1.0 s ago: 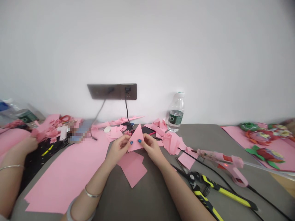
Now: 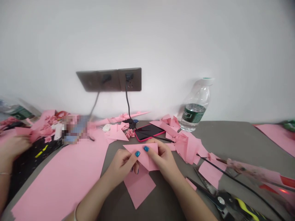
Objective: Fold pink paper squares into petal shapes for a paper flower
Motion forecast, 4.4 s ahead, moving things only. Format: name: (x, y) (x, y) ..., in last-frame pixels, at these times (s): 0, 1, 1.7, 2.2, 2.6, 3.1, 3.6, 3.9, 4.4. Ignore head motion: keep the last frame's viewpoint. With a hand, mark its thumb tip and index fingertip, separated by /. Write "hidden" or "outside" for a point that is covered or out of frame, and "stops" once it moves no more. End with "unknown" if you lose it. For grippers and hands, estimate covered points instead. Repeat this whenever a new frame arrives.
pink paper square folded into a petal: (144, 155) (144, 156) (145, 156) (137, 168) (138, 165) (139, 161) (154, 141) (139, 155) (144, 145)
left hand: (140, 150)/(137, 175) (136, 149)/(136, 158) (132, 147)/(131, 159) (127, 140)/(120, 155) (141, 153)/(131, 162) (145, 159)/(137, 167) (139, 150)/(135, 165) (142, 153)/(135, 165) (139, 149)/(134, 158)
right hand: (145, 146)/(146, 151) (145, 145)/(148, 154) (147, 145)/(151, 155) (140, 155)/(148, 162) (140, 152)/(147, 161) (141, 150)/(146, 158) (160, 135)/(161, 142) (144, 146)/(149, 154) (150, 140)/(152, 148)

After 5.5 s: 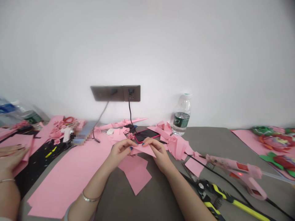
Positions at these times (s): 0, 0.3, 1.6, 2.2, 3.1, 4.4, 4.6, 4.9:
pink paper square folded into a petal: (142, 149) (143, 151) (141, 157) (140, 153) (121, 136) stops
pink paper square: (138, 178) (138, 178) (138, 178) (138, 178) (138, 178) (136, 171) (136, 158) (133, 146)
pink paper square: (133, 162) (133, 162) (133, 162) (133, 162) (133, 162) (138, 158) (148, 163) (138, 160)
left hand: (133, 148)/(136, 146) (136, 148)/(136, 145) (138, 152)/(133, 159) (134, 150)/(134, 154) (114, 135)/(114, 136) (134, 158)/(132, 154) (132, 147)/(132, 149) (125, 138)/(127, 140)
right hand: (147, 144)/(144, 147) (147, 144)/(144, 148) (140, 147)/(144, 152) (142, 143)/(143, 148) (145, 140)/(141, 142) (146, 139)/(142, 142) (148, 138)/(144, 138) (144, 142)/(143, 137)

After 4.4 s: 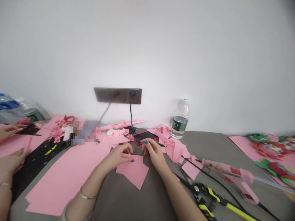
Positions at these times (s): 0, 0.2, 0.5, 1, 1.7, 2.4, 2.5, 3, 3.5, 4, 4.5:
pink paper square: (135, 171) (135, 159) (132, 147) (137, 148) (131, 147) (135, 150) (137, 151) (137, 146) (137, 146) (142, 147) (144, 143)
pink paper square: (137, 158) (146, 163) (138, 159) stops
left hand: (133, 158)/(131, 155) (131, 148)/(131, 150) (125, 139)/(127, 141) (134, 145)/(130, 142) (133, 142)/(135, 140) (129, 139)/(133, 140) (129, 139)/(133, 141) (135, 145)/(133, 140) (132, 142)/(134, 138) (132, 150)/(137, 142) (133, 151)/(140, 142)
right hand: (145, 141)/(141, 143) (147, 140)/(143, 140) (143, 144)/(142, 139) (144, 142)/(146, 143) (143, 149)/(136, 147) (143, 143)/(145, 136) (143, 144)/(145, 136) (141, 144)/(140, 142) (142, 144)/(140, 142) (151, 138)/(150, 133) (142, 144)/(146, 134)

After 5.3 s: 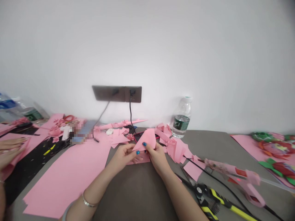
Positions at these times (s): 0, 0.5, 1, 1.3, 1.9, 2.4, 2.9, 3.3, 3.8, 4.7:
left hand: (141, 151)/(140, 151) (138, 147)/(139, 157) (140, 148)/(145, 159) (140, 150)/(140, 163) (140, 151)/(136, 165) (142, 152)/(141, 165) stops
right hand: (143, 142)/(145, 147) (144, 142)/(145, 146) (143, 142)/(144, 148) (144, 141)/(146, 152) (146, 141)/(149, 154) (146, 141)/(149, 155) (142, 144)/(145, 156) (144, 144)/(147, 155) stops

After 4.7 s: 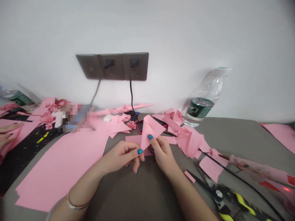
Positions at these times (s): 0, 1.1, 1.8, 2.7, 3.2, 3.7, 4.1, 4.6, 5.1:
pink paper square: (151, 130) (146, 133) (146, 135) (147, 135) (147, 134) (145, 134) (146, 133) (146, 132) (145, 131)
left hand: (143, 149)/(142, 162) (146, 146)/(146, 161) (147, 149)/(143, 170) (149, 156)/(152, 174) (147, 154)/(148, 176) (148, 150)/(153, 169) (147, 148)/(150, 169) (148, 149)/(148, 170) (146, 148)/(147, 167)
right hand: (149, 135)/(152, 147) (145, 138)/(148, 155) (145, 138)/(150, 151) (148, 136)/(152, 147) (147, 136)/(152, 147) (146, 137)/(150, 151) (147, 138)/(147, 151) (147, 137)/(149, 151) (149, 133)/(149, 142)

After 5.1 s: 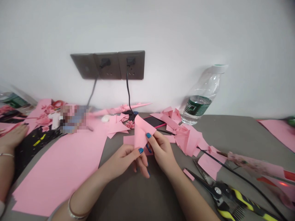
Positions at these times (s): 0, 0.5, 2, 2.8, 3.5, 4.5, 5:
pink paper square: (143, 131) (140, 132) (143, 132) (147, 131) (149, 129) (146, 131) (148, 129)
left hand: (145, 148)/(146, 167) (144, 144)/(145, 157) (144, 145)/(144, 168) (146, 148)/(144, 166) (143, 142)/(145, 158) (145, 145)/(144, 161) (146, 145)/(144, 161)
right hand: (147, 133)/(148, 142) (143, 135)/(147, 146) (148, 133)/(151, 145) (153, 131)/(155, 143) (154, 131)/(155, 143) (150, 134)/(151, 145) (154, 132)/(154, 145)

